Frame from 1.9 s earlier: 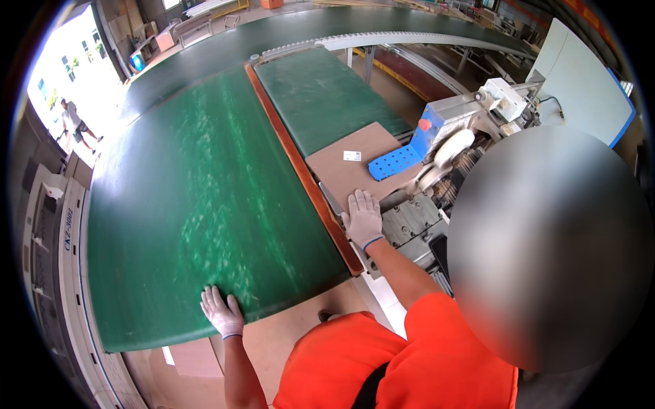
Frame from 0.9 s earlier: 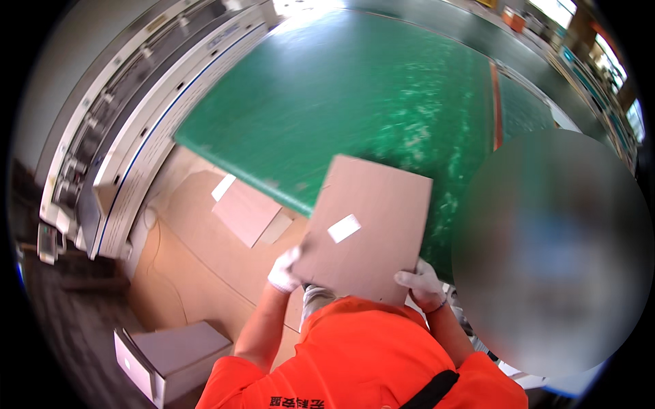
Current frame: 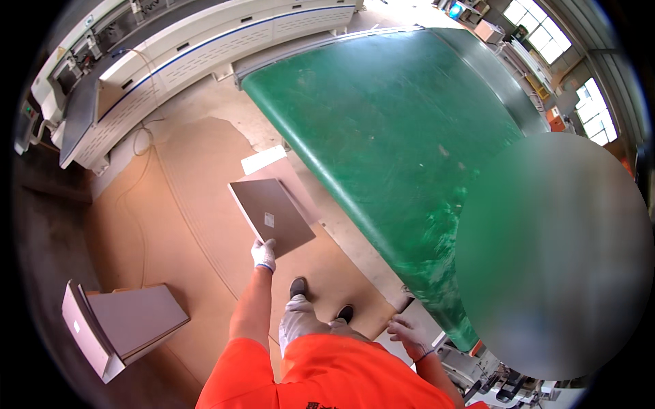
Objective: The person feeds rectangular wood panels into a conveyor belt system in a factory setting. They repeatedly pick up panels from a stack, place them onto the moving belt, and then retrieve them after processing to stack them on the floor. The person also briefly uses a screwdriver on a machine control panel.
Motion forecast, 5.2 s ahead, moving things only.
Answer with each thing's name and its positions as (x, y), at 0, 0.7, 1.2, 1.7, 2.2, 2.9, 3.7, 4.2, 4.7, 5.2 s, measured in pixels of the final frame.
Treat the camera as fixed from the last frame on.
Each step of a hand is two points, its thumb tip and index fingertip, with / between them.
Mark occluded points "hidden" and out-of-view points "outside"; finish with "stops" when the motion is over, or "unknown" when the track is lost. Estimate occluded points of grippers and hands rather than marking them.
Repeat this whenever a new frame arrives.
pinkish-brown wood panel with white label: (271, 217) (188, 278) stops
left hand: (274, 240)/(269, 232) (255, 309)/(251, 306) (236, 368)/(225, 355) (259, 375)/(262, 366) (263, 377)/(268, 369) (265, 379)/(271, 372) (260, 378)/(265, 370) (254, 373)/(257, 364) (278, 407)/(282, 395) outside/(188, 401)
right hand: (391, 324)/(391, 324) (340, 374)/(344, 365) (374, 405)/(394, 403) outside outside outside outside outside outside outside/(197, 408)

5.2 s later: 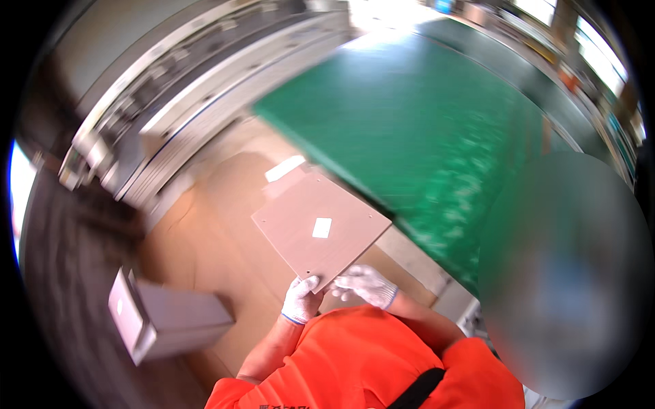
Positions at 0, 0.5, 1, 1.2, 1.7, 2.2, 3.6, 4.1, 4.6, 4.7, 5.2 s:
pinkish-brown wood panel with white label: (321, 229) (122, 322) (123, 318) (120, 319) (117, 312) (117, 305) stops
pinkish-brown wood panel with white label: hidden hidden hidden hidden hidden hidden (547, 274) (494, 240) (269, 233) (258, 233) (296, 207)
left hand: (315, 280)/(325, 266) (159, 331)/(157, 329) (141, 347)/(139, 346) (138, 336)/(137, 343) (142, 325)/(141, 336) (337, 289)/(327, 268) (393, 229)/(408, 200) (405, 225)/(407, 213) (265, 259)/(264, 248) (260, 255)/(258, 248) (300, 219)/(296, 218)
right hand: (343, 278)/(335, 278) (288, 295)/(289, 295) (288, 296)/(290, 296) (285, 301)/(287, 299) (312, 303)/(314, 303) (394, 270)/(396, 268) (525, 275)/(520, 280) (486, 275)/(478, 268) (371, 255)/(369, 256) (362, 255)/(361, 255) (393, 288)/(392, 290)

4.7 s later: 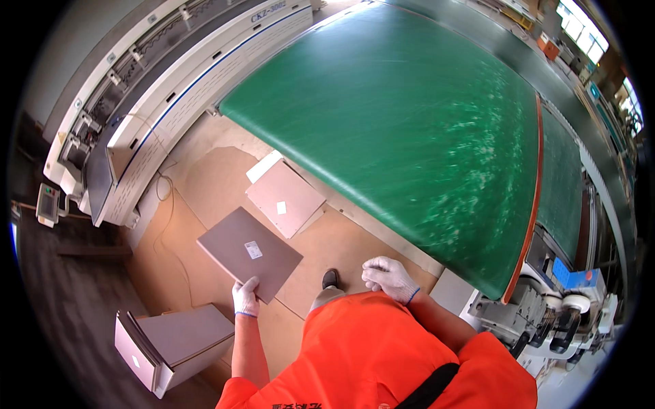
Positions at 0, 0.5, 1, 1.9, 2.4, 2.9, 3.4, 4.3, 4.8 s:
pinkish-brown wood panel with white label: (250, 253) (288, 210) (287, 203) (290, 205) (282, 202) stops
left hand: (257, 277)/(253, 269) (290, 221)/(286, 219) (292, 230)/(281, 225) (316, 245)/(306, 233) (337, 242)/(324, 226) (383, 228)/(389, 201) (400, 237)/(402, 215) (410, 248)/(412, 227) (415, 252)/(417, 232)
right hand: (367, 272)/(366, 269) (402, 297)/(400, 297) (405, 299)/(405, 298) (407, 332)/(411, 331) (430, 303)/(435, 301) (504, 276)/(507, 280) (500, 275)/(497, 283) stops

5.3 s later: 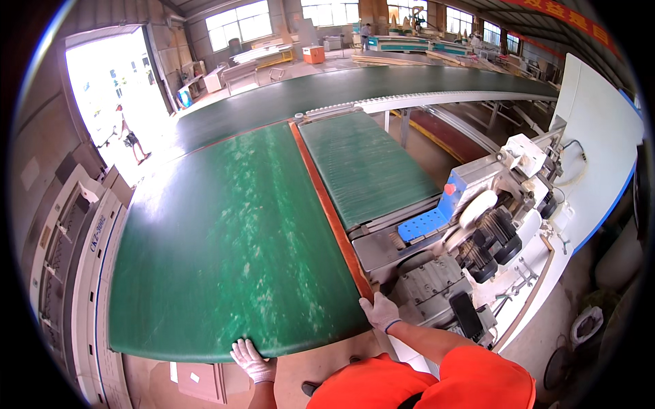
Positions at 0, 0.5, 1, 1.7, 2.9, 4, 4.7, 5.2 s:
pinkish-brown wood panel with white label: hidden hidden hidden hidden (439, 180) (439, 180) (372, 252) (367, 283)
left hand: (271, 353)/(247, 341) (271, 353)/(247, 341) (271, 352)/(248, 341) (270, 354)/(247, 338) (273, 353)/(250, 338) (277, 356)/(255, 339) (295, 338)/(281, 323) (333, 326)/(316, 311)
right hand: (362, 300)/(375, 301) (362, 299)/(375, 302) (361, 299)/(374, 301) (361, 298)/(373, 301) (361, 298)/(373, 300) (373, 268)/(387, 249) (382, 313)/(381, 301) (392, 309)/(399, 302)

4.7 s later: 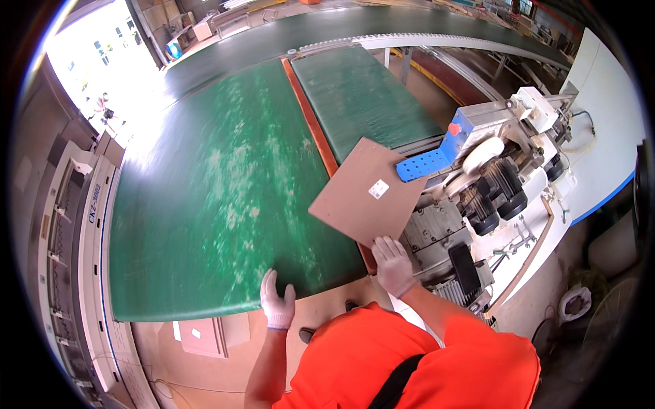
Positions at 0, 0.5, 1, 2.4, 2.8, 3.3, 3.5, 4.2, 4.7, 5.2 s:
pinkish-brown wood panel with white label: (368, 193) (362, 228) (217, 351) hidden hidden hidden hidden hidden hidden hidden
pinkish-brown wood panel with white label: hidden hidden hidden hidden hidden hidden hidden (284, 145) (284, 145) (341, 173)
left hand: (289, 287)/(275, 271) (328, 273)/(310, 257) (263, 363)/(259, 342) outside (240, 328)/(222, 323) (240, 276)/(226, 267) (245, 266)/(231, 256) (249, 218)/(240, 207) (251, 218)/(243, 206) (255, 245)/(246, 234)
right hand: (379, 259)/(378, 246) (389, 256)/(396, 248) (280, 331)/(274, 322) (241, 388)/(243, 387) (292, 307)/(297, 300) (369, 248)/(385, 238) (365, 239)/(378, 238) (376, 233)/(384, 244) (376, 229)/(390, 236) (382, 207)/(383, 208)

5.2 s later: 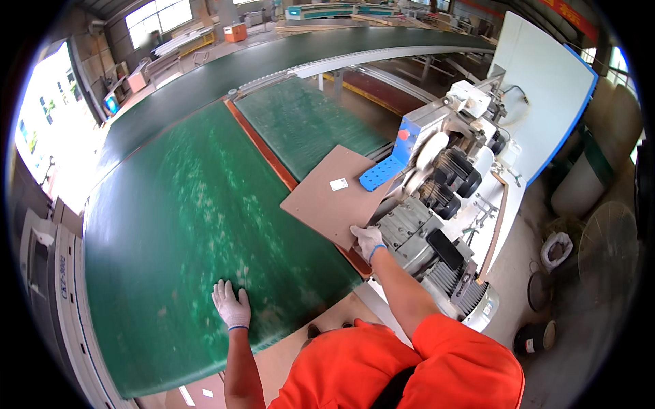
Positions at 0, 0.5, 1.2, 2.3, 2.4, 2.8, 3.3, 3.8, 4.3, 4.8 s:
pinkish-brown wood panel with white label: (337, 195) (309, 274) hidden hidden hidden hidden hidden hidden hidden hidden
left hand: (241, 291)/(228, 283) (306, 326)/(308, 312) outside outside outside (281, 369)/(255, 363) (271, 345)/(251, 333) (274, 342)/(255, 336) stops
right hand: (352, 225)/(353, 226) (333, 319)/(333, 325) (300, 405)/(300, 403) outside/(314, 407) (311, 395)/(312, 393) (345, 295)/(345, 282) (356, 265)/(364, 247) stops

